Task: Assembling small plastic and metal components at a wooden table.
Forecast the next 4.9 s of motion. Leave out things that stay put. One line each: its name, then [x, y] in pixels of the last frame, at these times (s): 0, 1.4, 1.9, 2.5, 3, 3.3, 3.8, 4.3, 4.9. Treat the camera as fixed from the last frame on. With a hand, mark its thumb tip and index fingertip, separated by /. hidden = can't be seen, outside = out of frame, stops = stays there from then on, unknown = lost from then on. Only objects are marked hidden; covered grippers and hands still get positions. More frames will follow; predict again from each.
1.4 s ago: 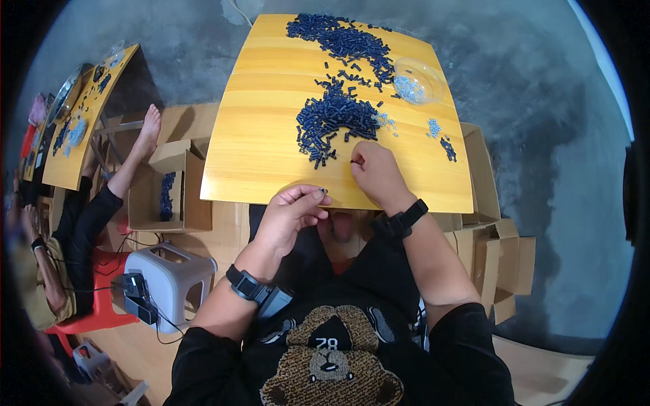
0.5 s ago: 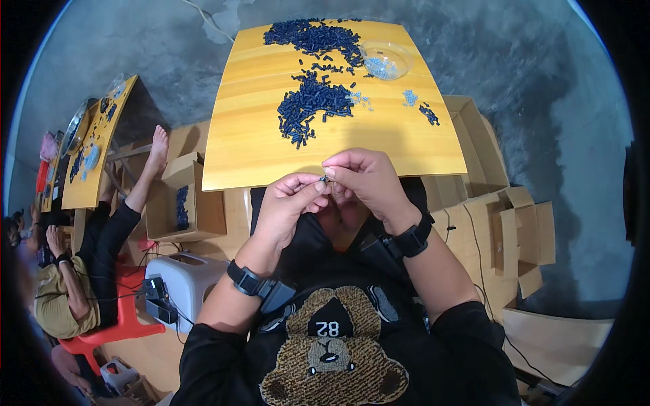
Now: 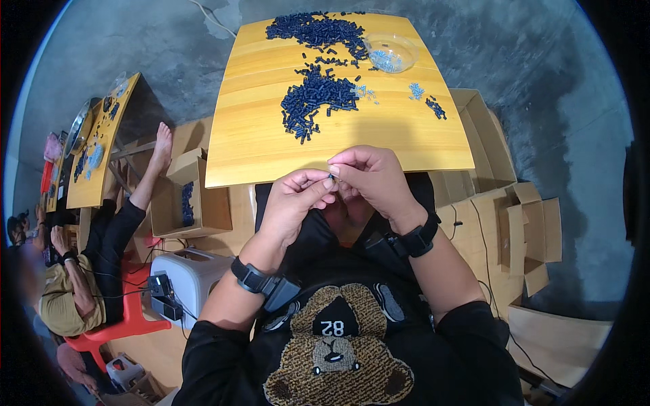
small dark blue plastic housing: [331, 178] [327, 178] [326, 176] [321, 175] [316, 174] [320, 182] [330, 186] hidden hidden
small dark blue plastic cap: [332, 175] [328, 174] [326, 171] [320, 170] [316, 169] [319, 174] [330, 182] hidden hidden
left hand: [328, 182]/[331, 177] [321, 181]/[325, 177] [321, 176]/[325, 173] [313, 178]/[316, 178] [308, 176]/[318, 176] [311, 177]/[322, 178] [323, 183]/[330, 184] [333, 188]/[337, 189] [337, 182]/[344, 182]
right hand: [335, 169]/[332, 169] [332, 171]/[328, 167] [332, 167]/[328, 165] [322, 176]/[316, 170] [319, 190]/[325, 174] [326, 190]/[335, 183] [333, 194]/[339, 183] [341, 200]/[347, 193] [347, 188]/[353, 182]

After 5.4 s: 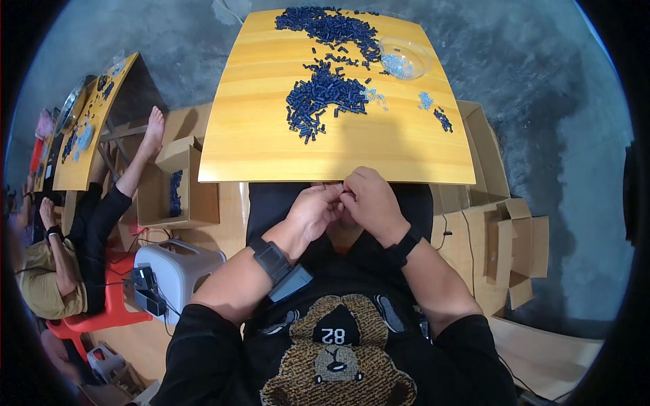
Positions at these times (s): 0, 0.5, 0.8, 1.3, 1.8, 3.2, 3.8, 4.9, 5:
left hand: [338, 185]/[345, 185] [338, 188]/[345, 188] [339, 186]/[345, 186] [340, 184]/[348, 184] [336, 186]/[345, 186] [184, 147]/[193, 141] [272, 144]/[276, 137] [279, 147]/[282, 139] [279, 146]/[282, 139]
right hand: [346, 196]/[353, 192] [345, 197]/[350, 195] [346, 194]/[350, 192] [349, 194]/[351, 180] [347, 198]/[348, 180] [345, 209]/[341, 205] [333, 132]/[336, 129] [317, 118]/[321, 120] [317, 119]/[321, 121]

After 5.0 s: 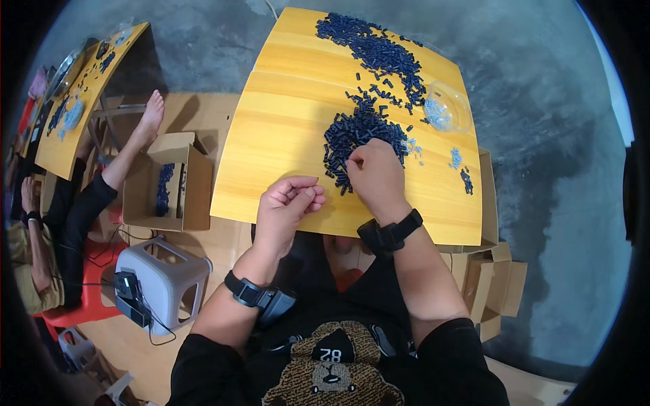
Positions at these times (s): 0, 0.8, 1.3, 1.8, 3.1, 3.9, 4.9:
small dark blue plastic housing: hidden [373, 174] [372, 210] [369, 252] [379, 251] hidden [371, 248]
left hand: [311, 190]/[315, 180] [314, 192]/[317, 181] [352, 223]/[355, 219] [364, 249]/[364, 245] [373, 253]/[374, 247] [370, 259]/[373, 257] [359, 241]/[362, 243]
right hand: [355, 162]/[358, 165] [378, 180]/[381, 180] [361, 234]/[365, 230] [372, 263]/[380, 258] [380, 269]/[384, 250] [382, 275]/[377, 260] [384, 257]/[381, 251]

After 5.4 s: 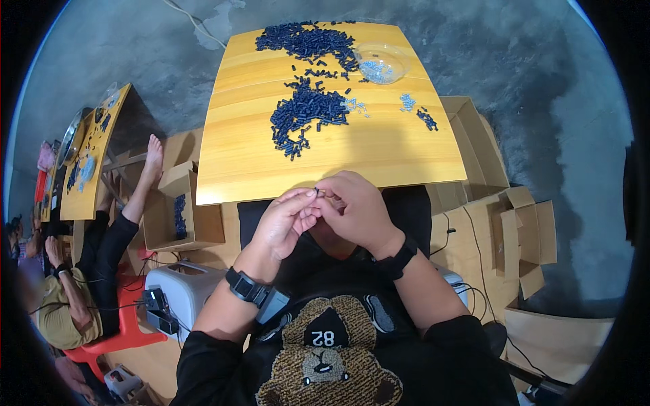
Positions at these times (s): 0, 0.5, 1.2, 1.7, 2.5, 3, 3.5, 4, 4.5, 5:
small dark blue plastic housing: [316, 192] [320, 189] [304, 165] [304, 170] [306, 180] [306, 187] [314, 183] [317, 191] [313, 192] [310, 191]
tiny light blue insert: hidden hidden hidden hidden hidden hidden [328, 171] [318, 187] hidden hidden
left hand: [310, 192]/[317, 193] [313, 188]/[321, 187] [297, 169]/[303, 167] [299, 174]/[306, 172] [299, 182]/[304, 180] [300, 192]/[306, 187] [309, 189]/[312, 182] [313, 196]/[317, 189] [312, 196]/[316, 190] [307, 198]/[311, 191]
right hand: [326, 201]/[327, 191] [324, 197]/[327, 187] [370, 114]/[371, 118] [367, 113]/[368, 115] [364, 147]/[365, 149] [360, 158]/[362, 154] [335, 174]/[328, 169] [324, 187]/[319, 185] [318, 191]/[316, 184] [317, 192]/[313, 184]

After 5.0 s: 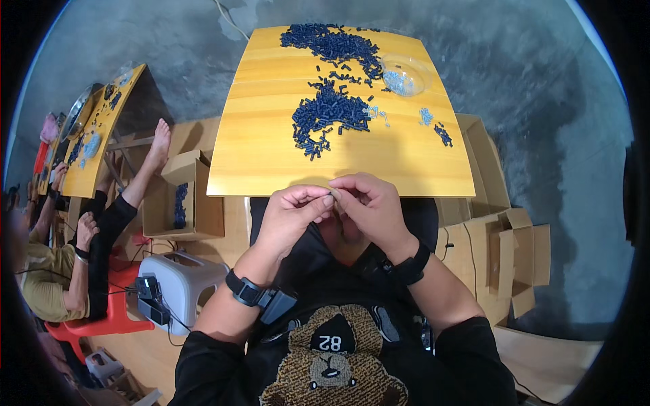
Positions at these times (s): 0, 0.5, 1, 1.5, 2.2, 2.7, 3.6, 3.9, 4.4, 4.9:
small dark blue plastic housing: [331, 193] [331, 192] [325, 184] [325, 188] [325, 194] [306, 167] [307, 171] [313, 170] [333, 187] [340, 199]
small dark blue plastic cap: hidden hidden hidden hidden hidden hidden [342, 129] [350, 158] [345, 179] [348, 191]
left hand: [328, 199]/[331, 193] [327, 197]/[331, 192] [319, 186]/[326, 185] [323, 196]/[329, 196] [316, 193]/[322, 194] [299, 168]/[305, 169] [301, 173]/[306, 172] [309, 172]/[314, 173] [325, 190]/[331, 187] [334, 204]/[337, 198]
right hand: [338, 195]/[335, 186] [337, 193]/[336, 186] [328, 201]/[330, 180] [332, 207]/[331, 196] [334, 206]/[335, 194] [342, 133]/[342, 133] [348, 131]/[349, 130] [352, 163]/[353, 161] [355, 181]/[352, 174] [357, 194]/[349, 181]

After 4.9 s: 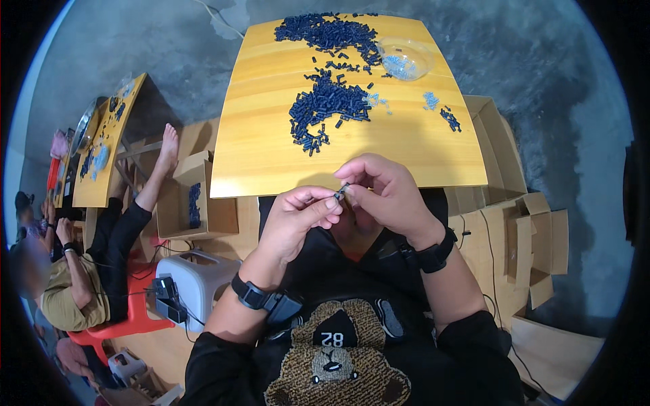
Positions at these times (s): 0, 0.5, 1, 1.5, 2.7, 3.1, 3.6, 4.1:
small dark blue plastic housing: [337, 196] [336, 196] [341, 199] [334, 196] hidden [327, 187] [333, 197] hidden
small dark blue plastic cap: [343, 188] [341, 189] [343, 194] [336, 193] hidden [330, 182] [333, 190] hidden
left hand: [330, 201]/[334, 195] [330, 202]/[334, 196] [335, 203]/[339, 198] [332, 201]/[334, 195] [324, 196]/[328, 193] [321, 190]/[327, 190] [325, 196]/[332, 196] [328, 199]/[336, 197]
right hand: [353, 190]/[343, 177] [351, 192]/[344, 182] [352, 195]/[347, 189] [346, 192]/[341, 190] [337, 193]/[332, 188] [330, 203]/[332, 170] [334, 205]/[333, 180] [335, 210]/[329, 189]

